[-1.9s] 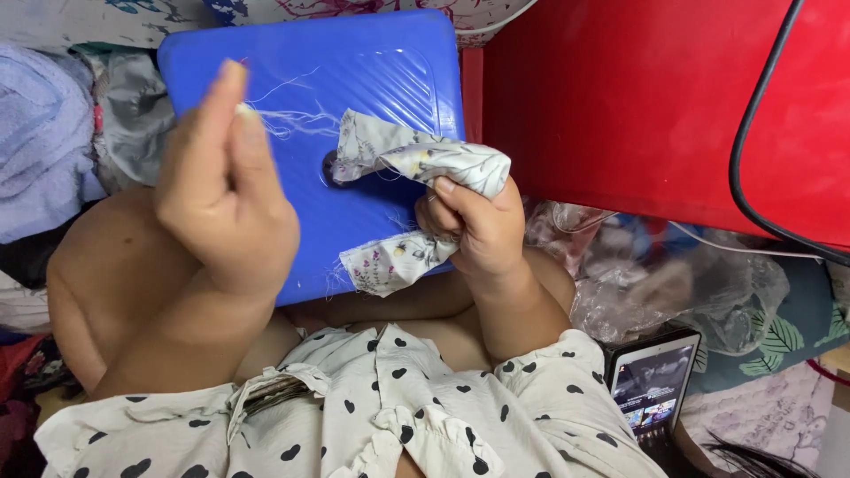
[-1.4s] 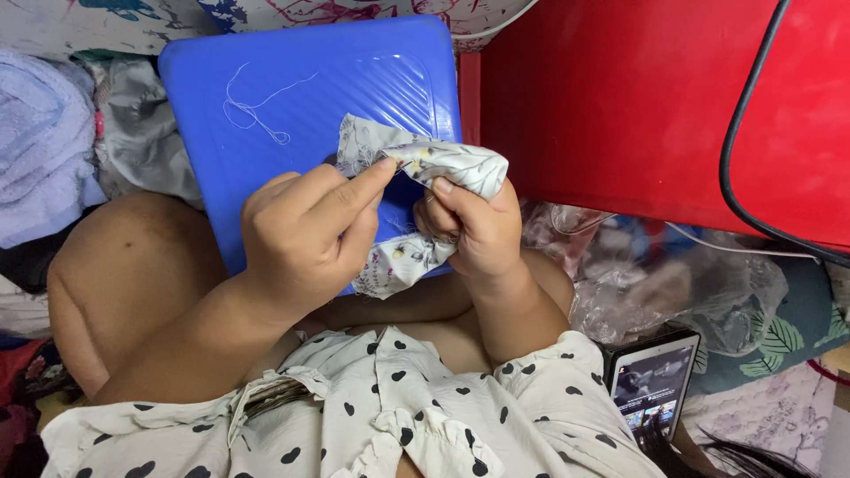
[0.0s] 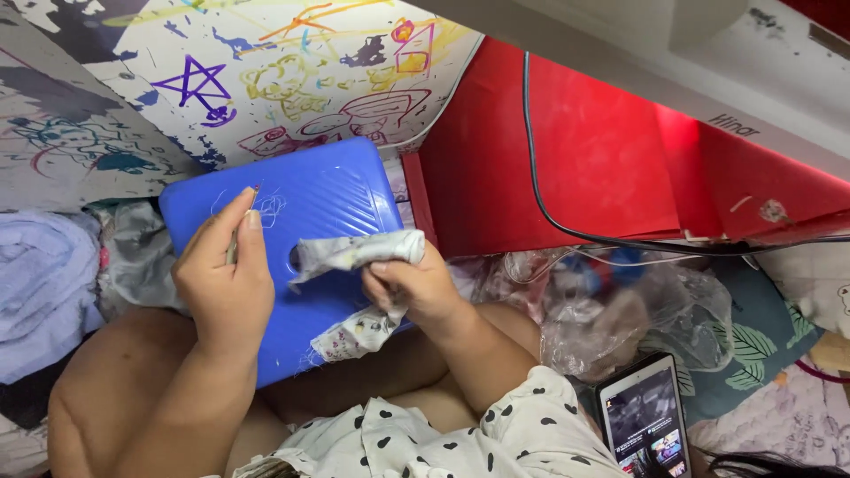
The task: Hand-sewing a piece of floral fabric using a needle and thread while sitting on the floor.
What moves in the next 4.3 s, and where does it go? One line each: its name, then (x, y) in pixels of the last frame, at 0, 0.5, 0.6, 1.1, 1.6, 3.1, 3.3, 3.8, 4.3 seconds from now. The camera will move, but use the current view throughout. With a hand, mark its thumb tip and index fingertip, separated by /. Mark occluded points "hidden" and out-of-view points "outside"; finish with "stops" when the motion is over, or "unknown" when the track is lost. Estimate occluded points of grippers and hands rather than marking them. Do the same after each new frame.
floral fabric strip: (375, 248) (362, 244) (364, 243) (381, 231) (380, 226) stops
left hand: (248, 215)/(252, 189) (265, 218)/(271, 197) (266, 218)/(273, 197) (307, 250)/(321, 232) (312, 269)/(325, 239) (309, 272)/(327, 243) (308, 252)/(315, 230) (308, 273)/(326, 244) (227, 244)/(215, 212)
right hand: (369, 267)/(360, 262) (374, 258)/(375, 264) (361, 257)/(384, 270) (364, 238)/(375, 250) (373, 241)/(380, 251) (374, 249)/(381, 258) (371, 253)/(375, 252) (375, 252)/(381, 258) (373, 256)/(359, 238)

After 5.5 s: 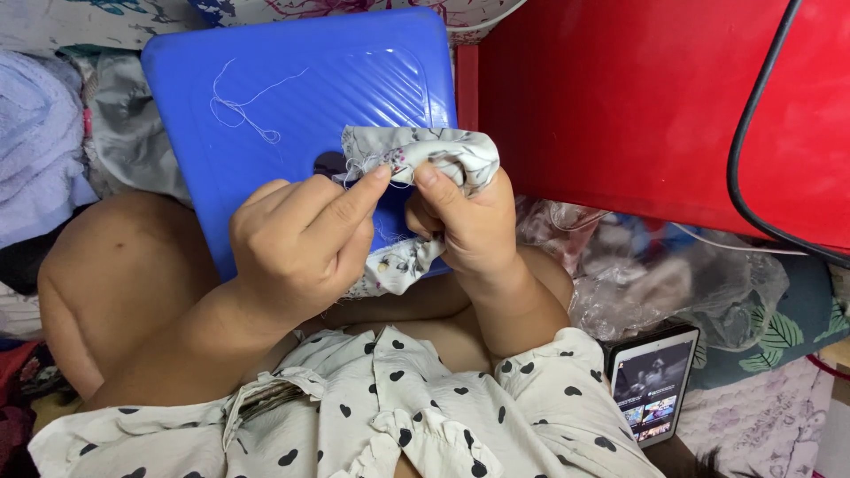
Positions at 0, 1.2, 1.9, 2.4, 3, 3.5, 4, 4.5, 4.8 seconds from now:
floral fabric strip: (438, 147) (435, 149) (405, 169) (442, 143) stops
white-handled seam ripper: hidden (347, 188) (328, 189) (308, 167) hidden hidden hidden hidden hidden
left hand: (351, 195)/(381, 168) (357, 198)/(370, 152) (314, 159)/(351, 150) (334, 157)/(321, 105) (345, 189)/(376, 158) (350, 187)/(380, 158) (327, 171)/(345, 141) (349, 186)/(379, 158) (349, 185)/(379, 159)
right hand: (426, 172)/(424, 172) (421, 185)/(419, 167) (387, 208)/(392, 196) (413, 162)/(424, 174) (418, 176)/(415, 164) stops

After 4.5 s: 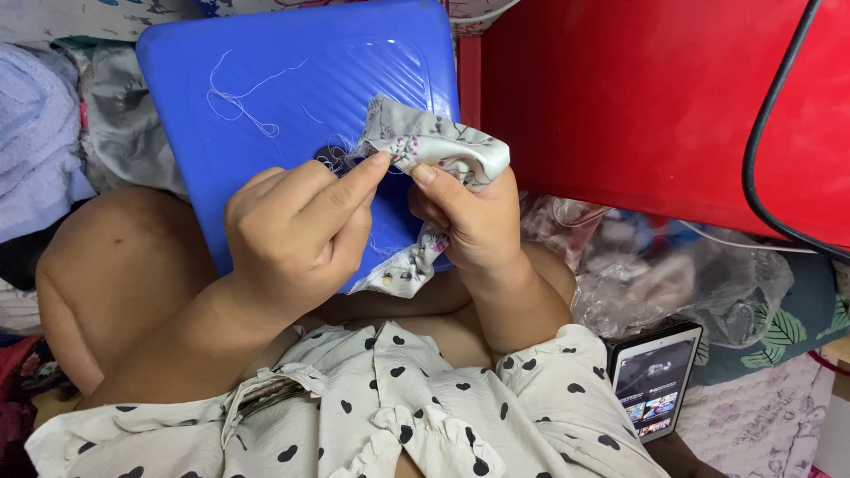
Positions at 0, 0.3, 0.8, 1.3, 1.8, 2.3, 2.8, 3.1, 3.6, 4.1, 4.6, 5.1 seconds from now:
left hand: (350, 185)/(382, 156) (351, 184)/(382, 158) (289, 136)/(299, 110) (353, 187)/(385, 159) (355, 168)/(379, 142) (356, 188)/(382, 158) (354, 183)/(383, 153) (315, 140)/(319, 104) (357, 178)/(382, 152) (356, 193)/(387, 160) (338, 168)/(363, 134) (355, 189)/(388, 158)
right hand: (423, 175)/(421, 161) (422, 175)/(422, 164) (420, 182)/(420, 160) (433, 172)/(430, 163) (427, 180)/(424, 162) (436, 172)/(429, 164) (429, 177)/(428, 163) (427, 179)/(423, 158) (430, 175)/(429, 175) (435, 170)/(434, 170) (425, 178)/(424, 165) (439, 168)/(439, 174)

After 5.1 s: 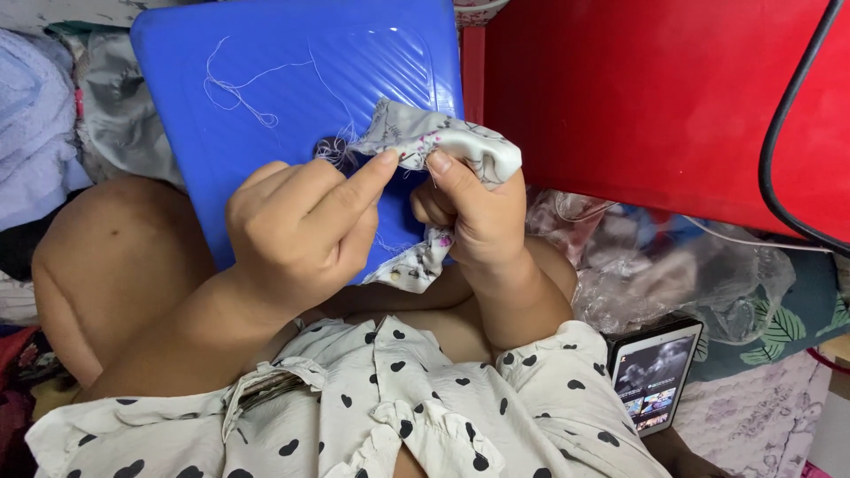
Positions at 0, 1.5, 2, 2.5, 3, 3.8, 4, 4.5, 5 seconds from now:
left hand: (355, 183)/(390, 151) (320, 136)/(333, 106) (253, 119)/(268, 94) (354, 178)/(385, 144) (260, 102)/(256, 53) (354, 177)/(384, 149) (350, 174)/(383, 146) (349, 177)/(383, 146) (228, 68)/(222, 20)
right hand: (441, 162)/(440, 168) (429, 169)/(423, 154) (438, 165)/(439, 171) (442, 165)/(441, 174) (435, 177)/(428, 163) (441, 169)/(431, 172) (440, 171)/(429, 167) (440, 172)/(430, 169) (432, 183)/(419, 164)

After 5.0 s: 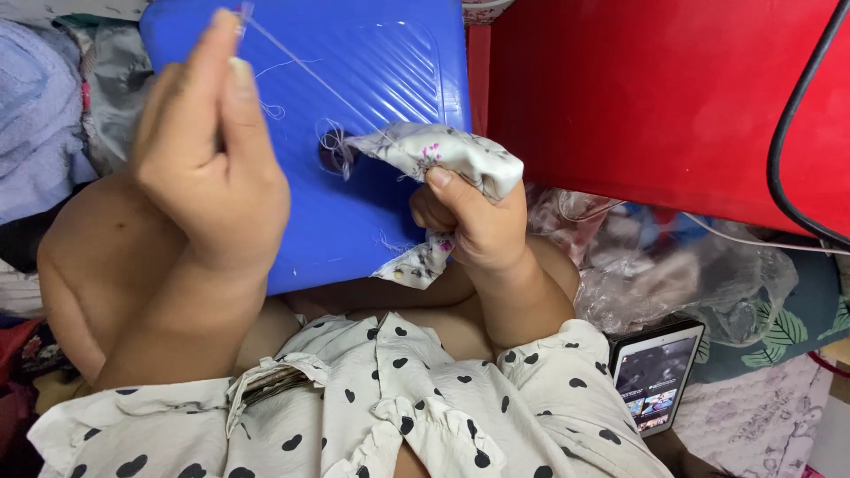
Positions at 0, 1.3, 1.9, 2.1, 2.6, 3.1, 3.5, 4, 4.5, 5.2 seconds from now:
floral fabric strip: (452, 151) (451, 147) (435, 147) (434, 146) (440, 137) (521, 177) (561, 233) (600, 279) (550, 181) (497, 125)
white-handled seam ripper: hidden (183, 55) (311, 152) (217, 93) (344, 158) (280, 116) (285, 69) (289, 70) (288, 64) (298, 86)
left hand: (233, 66)/(228, 17) (189, 59)/(151, 5) (330, 137)/(334, 129) (253, 74)/(232, 72) (359, 171)/(367, 133) (309, 130)/(306, 121) (298, 74)/(288, 68) (310, 93)/(288, 86) (301, 72)/(288, 68) (342, 92)/(324, 50)
right hand: (435, 182)/(422, 162) (447, 169)/(428, 157) (431, 172)/(429, 188) (435, 170)/(437, 191) (435, 146)/(462, 200) (519, 199)/(508, 194) (562, 278)/(558, 221) (604, 327)/(560, 269) (527, 210)/(521, 209) (477, 144)/(475, 136)

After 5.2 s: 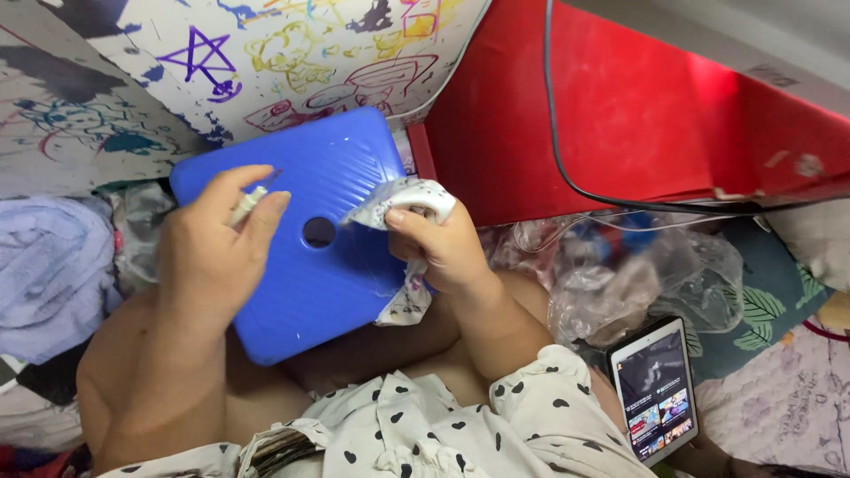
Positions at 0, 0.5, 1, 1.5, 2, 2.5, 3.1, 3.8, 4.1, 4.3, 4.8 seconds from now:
floral fabric strip: (409, 199) (396, 198) (388, 220) (375, 244) (394, 228) (393, 228) (396, 225) (391, 228) (397, 220) stops
white-handled seam ripper: (247, 204) (278, 228) (311, 252) (337, 265) hidden hidden (345, 237) (257, 244) (216, 247) (344, 236) (345, 235)
left hand: (281, 201)/(264, 175) (334, 236)/(355, 213) (343, 259)/(324, 211) (327, 251)/(341, 240) (321, 254)/(331, 238) (324, 255)/(336, 242) (322, 251)/(334, 238) (332, 257)/(341, 244) (216, 265)/(210, 230) (323, 251)/(330, 235) (324, 249)/(334, 236)
right hand: (396, 217)/(394, 211) (392, 212)/(404, 233) (396, 234)/(373, 230) (362, 284)/(349, 240) (379, 256)/(374, 236) (376, 255)/(374, 237) (378, 247)/(372, 228) (375, 252)/(368, 239) (385, 244)/(380, 237) (379, 242)/(376, 228) (374, 243)/(368, 226)

